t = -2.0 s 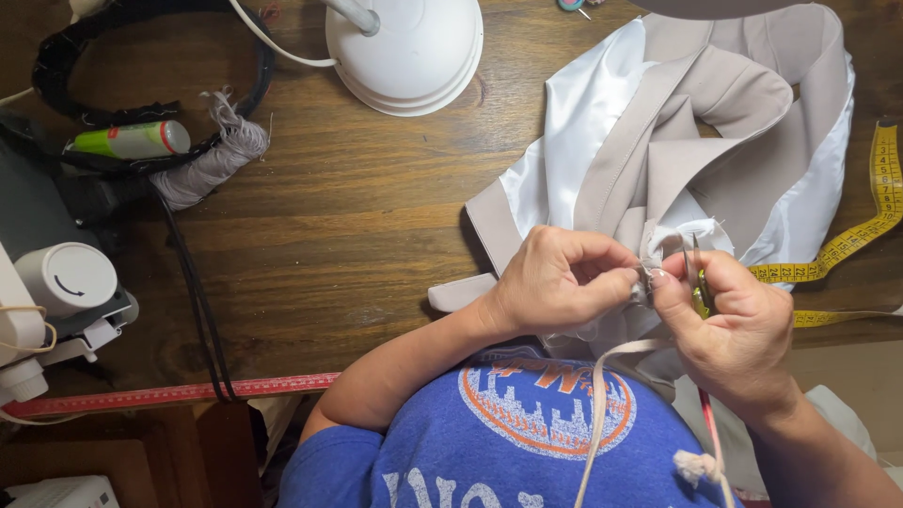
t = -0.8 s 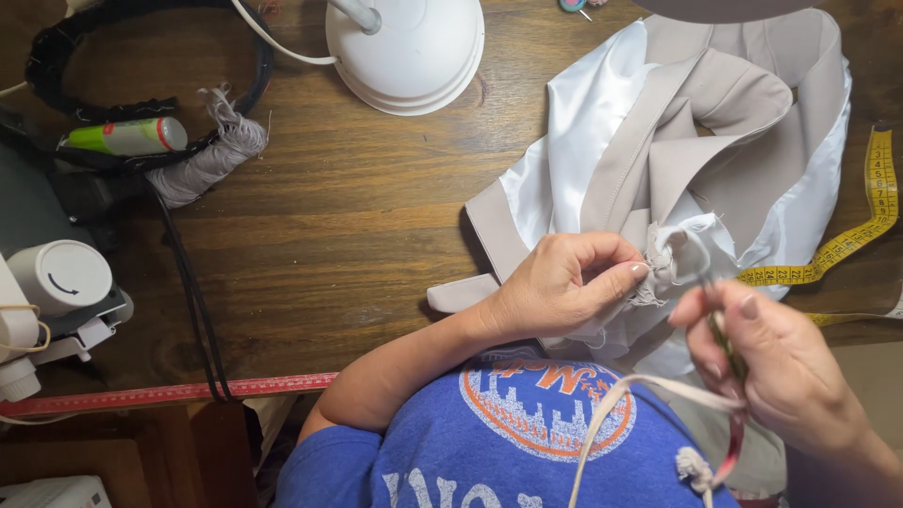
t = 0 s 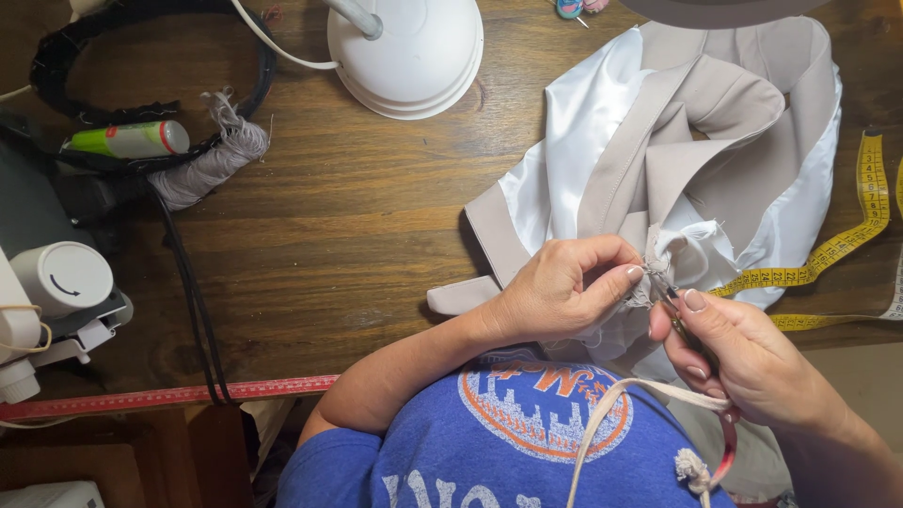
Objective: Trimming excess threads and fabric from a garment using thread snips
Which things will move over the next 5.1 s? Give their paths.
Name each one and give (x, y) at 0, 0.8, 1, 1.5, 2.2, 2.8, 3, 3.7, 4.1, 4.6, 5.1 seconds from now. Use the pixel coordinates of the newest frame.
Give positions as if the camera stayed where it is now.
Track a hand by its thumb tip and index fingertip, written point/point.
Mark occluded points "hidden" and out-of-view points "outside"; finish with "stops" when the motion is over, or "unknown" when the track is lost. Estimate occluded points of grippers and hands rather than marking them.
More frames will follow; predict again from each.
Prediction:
yellow-green thread snips: (677, 310) (675, 302) (674, 301) (674, 300) (673, 305) (691, 276) (689, 274) (690, 271) (691, 276) (692, 274) (705, 304)
right hand: (686, 294)/(654, 338) (666, 287)/(674, 342) (666, 289)/(672, 342) (667, 283)/(673, 340) (666, 287)/(675, 342) (658, 280)/(663, 275) (660, 282)/(665, 279) (660, 277)/(664, 279) (649, 283)/(659, 251) (648, 278)/(663, 271) (659, 272)/(667, 272)

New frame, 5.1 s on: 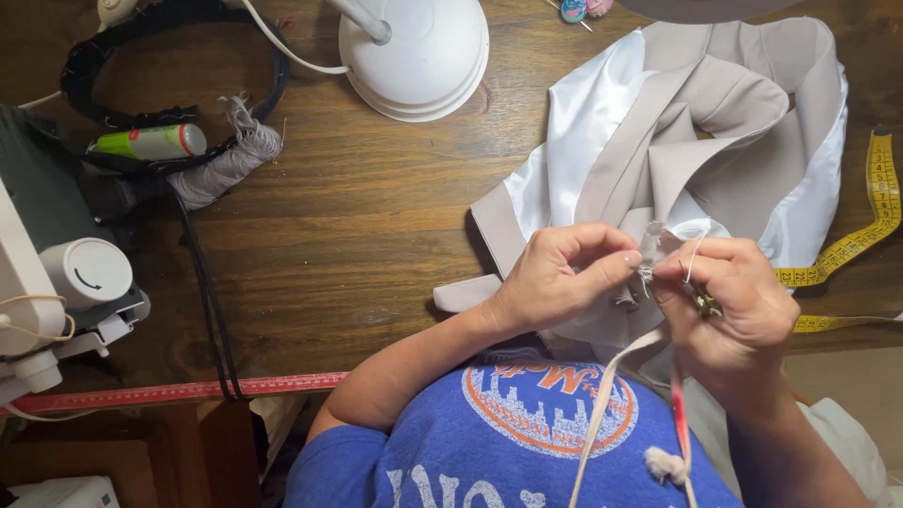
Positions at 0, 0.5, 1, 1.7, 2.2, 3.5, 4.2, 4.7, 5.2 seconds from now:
yellow-green thread snips: (704, 301) (685, 295) (694, 282) (695, 292) (687, 245) (700, 239) (706, 243) (738, 243) (729, 247)
left hand: (635, 261)/(640, 266) (640, 274)/(648, 265) (630, 273)/(665, 259) (635, 278)/(651, 235) (612, 255)/(628, 245) (631, 244)/(624, 241) (623, 233)/(629, 223) (646, 230)/(660, 234) (668, 253)/(659, 231)
right hand: (658, 269)/(666, 269) (648, 293)/(656, 289) (658, 282)/(654, 315) (649, 275)/(657, 275) (642, 261)/(639, 263) (652, 238)/(648, 234) (660, 227)/(651, 223) (666, 236)/(692, 192) (676, 227)/(675, 209)

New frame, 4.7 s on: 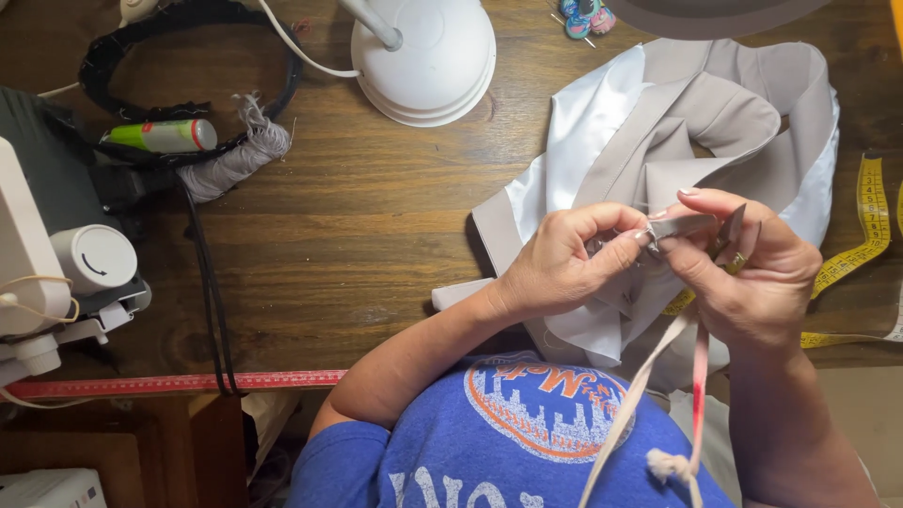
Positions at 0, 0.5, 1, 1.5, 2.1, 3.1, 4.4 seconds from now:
yellow-green thread snips: (732, 251) (723, 255) (727, 267) (740, 251) (740, 252) (758, 247) (757, 283)
left hand: (644, 236)/(657, 241) (664, 259)/(656, 237) (662, 280)/(660, 273) (643, 250)/(650, 227) (652, 253)/(659, 256) (667, 266)/(666, 259) (653, 244)/(660, 254)
right hand: (663, 243)/(688, 201) (672, 234)/(672, 217) (688, 242)/(687, 240) (682, 256)/(687, 236) (678, 249)/(686, 238) (690, 238)/(682, 241) (690, 266)/(693, 253)

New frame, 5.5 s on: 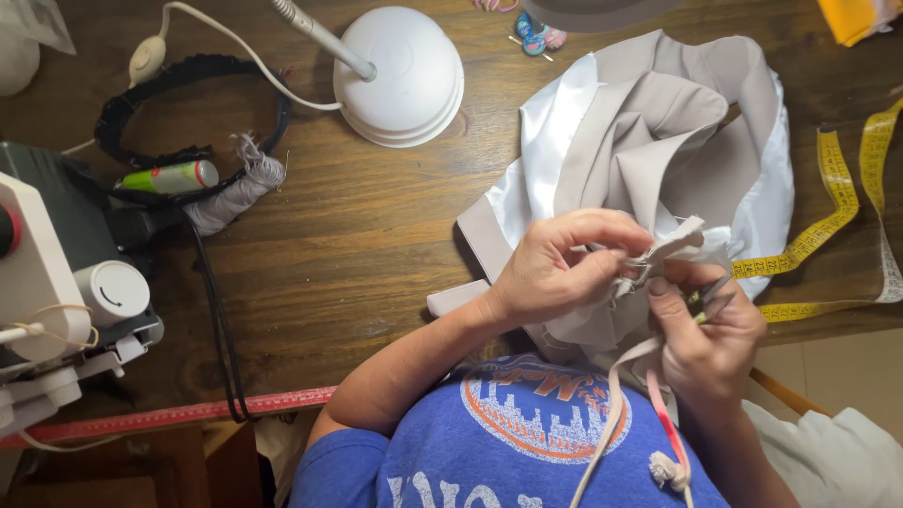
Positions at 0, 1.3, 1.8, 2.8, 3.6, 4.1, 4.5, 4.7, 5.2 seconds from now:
beige garment with white satin lining: (642, 181) (668, 210) (658, 209) (655, 226) (662, 220) (663, 216) (660, 217) (658, 218) (658, 209)
yellow-green thread snips: (704, 303) (661, 288) (686, 304) (681, 342) (707, 342) (707, 365) (718, 371) (730, 369) (729, 361)
left hand: (612, 254)/(647, 245) (665, 179)/(678, 183) (628, 183)/(612, 150) (598, 321)/(598, 322) (612, 307)/(621, 315) (632, 306)/(661, 322) (669, 301)/(670, 306) (661, 320)/(681, 298) (671, 292)/(680, 285)
right hand: (655, 280)/(664, 274) (620, 265)/(641, 265) (642, 282)/(655, 276) (637, 325)/(653, 334) (653, 325)/(703, 314) (645, 332)/(678, 329) (666, 340)/(683, 338) (690, 341)/(695, 342) (661, 358)/(689, 349)

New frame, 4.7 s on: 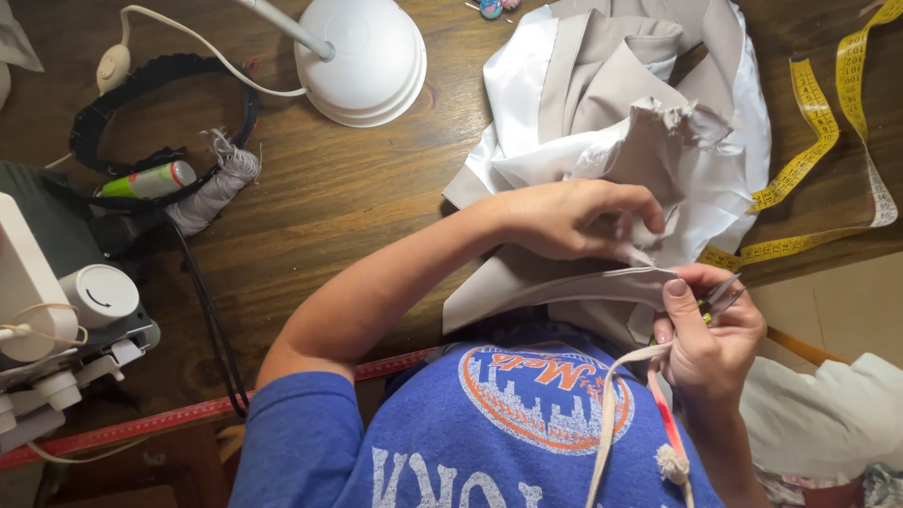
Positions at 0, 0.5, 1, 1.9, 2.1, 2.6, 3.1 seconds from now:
left hand: (638, 259)/(657, 236) (644, 230)/(651, 220) (643, 262)/(650, 253) (660, 260)/(667, 222) (658, 261)/(675, 225) (623, 235)/(667, 235) (638, 278)/(655, 229)
right hand: (672, 279)/(677, 280) (646, 302)/(673, 289) (647, 376)/(661, 346) (672, 285)/(655, 263) (668, 278)/(665, 267) (664, 279)/(670, 274) (663, 275)/(682, 268)

